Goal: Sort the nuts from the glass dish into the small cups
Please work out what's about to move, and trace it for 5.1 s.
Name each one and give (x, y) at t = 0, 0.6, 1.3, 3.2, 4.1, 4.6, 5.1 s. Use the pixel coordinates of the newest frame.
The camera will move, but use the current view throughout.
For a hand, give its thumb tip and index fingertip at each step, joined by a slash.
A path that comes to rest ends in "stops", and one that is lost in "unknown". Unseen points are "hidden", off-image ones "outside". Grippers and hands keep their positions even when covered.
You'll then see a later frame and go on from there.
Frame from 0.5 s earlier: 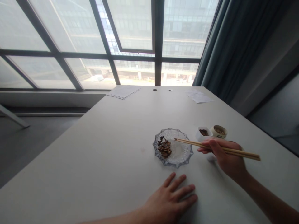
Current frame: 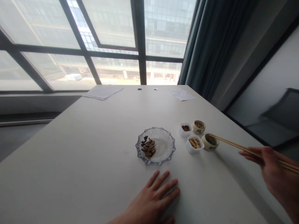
pair of wooden chopsticks: (201, 146) (214, 150) (168, 145) hidden (170, 145) (204, 143) (259, 160)
small dark nut: hidden hidden hidden hidden hidden (161, 133) (210, 137)
left hand: (169, 218)/(180, 192) (173, 221)/(180, 193) (169, 207)/(179, 194) (171, 221)/(181, 193) (173, 222)/(180, 193) (173, 223)/(180, 193) (167, 216)/(181, 192)

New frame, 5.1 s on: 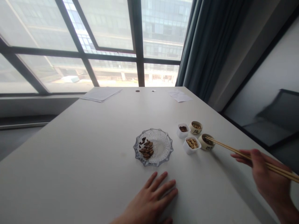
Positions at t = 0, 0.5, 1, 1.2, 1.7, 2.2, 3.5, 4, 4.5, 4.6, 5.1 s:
pair of wooden chopsticks: (252, 159) (230, 152) (167, 144) (167, 144) (191, 146) hidden (165, 145) (182, 147) (249, 155) (252, 154) (194, 151)
left hand: (165, 218)/(179, 193) (169, 221)/(179, 193) (172, 223)/(177, 194) outside/(178, 194) outside/(177, 193) (168, 221)/(179, 193) (168, 210)/(177, 195) (171, 222)/(177, 194) (169, 220)/(179, 193) (167, 219)/(179, 193) (171, 223)/(178, 193)
right hand: (250, 150)/(241, 151) (221, 143)/(213, 143) (159, 143)/(159, 150) (160, 142)/(158, 148) (184, 141)/(179, 143) unknown

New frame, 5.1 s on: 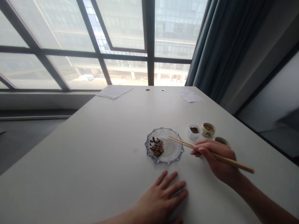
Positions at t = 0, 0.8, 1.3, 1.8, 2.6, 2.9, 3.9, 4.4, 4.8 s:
pair of wooden chopsticks: (209, 153) (176, 144) (200, 147) (195, 148) (188, 150) (176, 145) (179, 145) (194, 146) (223, 152)
left hand: (181, 222)/(188, 194) (181, 221)/(187, 195) outside/(188, 194) (179, 221)/(189, 194) (181, 223)/(188, 194) (180, 222)/(188, 196) (177, 207)/(187, 195) (178, 214)/(187, 195) (180, 221)/(188, 194)
right hand: (200, 148)/(196, 152) (170, 144)/(168, 149) (193, 143)/(187, 145) unknown

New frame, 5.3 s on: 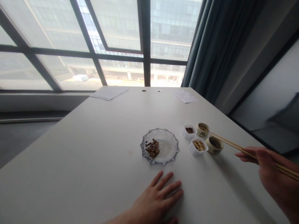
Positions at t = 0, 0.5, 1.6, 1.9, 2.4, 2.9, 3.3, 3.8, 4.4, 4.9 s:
pair of wooden chopsticks: (256, 157) (175, 147) (176, 146) (175, 146) (180, 145) (212, 151) (244, 157) (172, 150) (171, 153) (183, 152)
left hand: (175, 221)/(183, 194) (174, 215)/(182, 195) (172, 208)/(182, 195) (172, 206)/(182, 195) (172, 206)/(182, 195) (176, 221)/(184, 193) (178, 222)/(184, 193) (176, 216)/(182, 195) (175, 208)/(183, 195) (174, 209)/(182, 195)
right hand: (253, 148)/(245, 149) (167, 146)/(166, 152) (167, 146)/(166, 151) (167, 145)/(166, 151) (175, 141)/(171, 147) unknown

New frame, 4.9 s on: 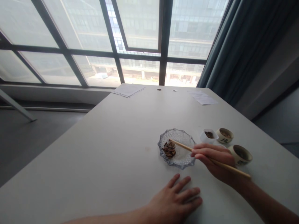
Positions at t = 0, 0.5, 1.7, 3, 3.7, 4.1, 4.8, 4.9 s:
pair of wooden chopsticks: (208, 157) hidden (200, 141) (252, 123) (201, 142) (200, 141) (250, 122) (254, 121)
left hand: (191, 215)/(200, 202) (188, 222)/(202, 200) (184, 204)/(197, 200) (186, 203)/(198, 199) (186, 206)/(198, 201) (186, 206)/(198, 200) (189, 219)/(200, 199) (189, 218)/(200, 199)

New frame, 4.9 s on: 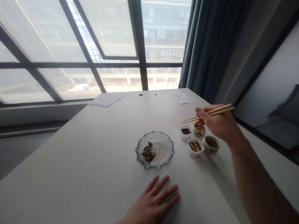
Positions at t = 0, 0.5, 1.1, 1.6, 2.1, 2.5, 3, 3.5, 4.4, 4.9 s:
pair of wooden chopsticks: (208, 114) (166, 139) (194, 121) (202, 117) (164, 139) (178, 129) (208, 117) (192, 124) (166, 139) (167, 139)
left hand: (170, 220)/(179, 197) (168, 208)/(178, 198) (169, 212)/(178, 198) (169, 223)/(179, 197) stops
right hand: (192, 110)/(195, 118) (156, 137)/(161, 146) (178, 116)/(180, 125) (185, 112)/(187, 120) (156, 135)/(162, 145) (167, 123)/(169, 132) (194, 110)/(198, 120) (177, 119)/(180, 129) (157, 134)/(165, 146) (157, 134)/(165, 145)

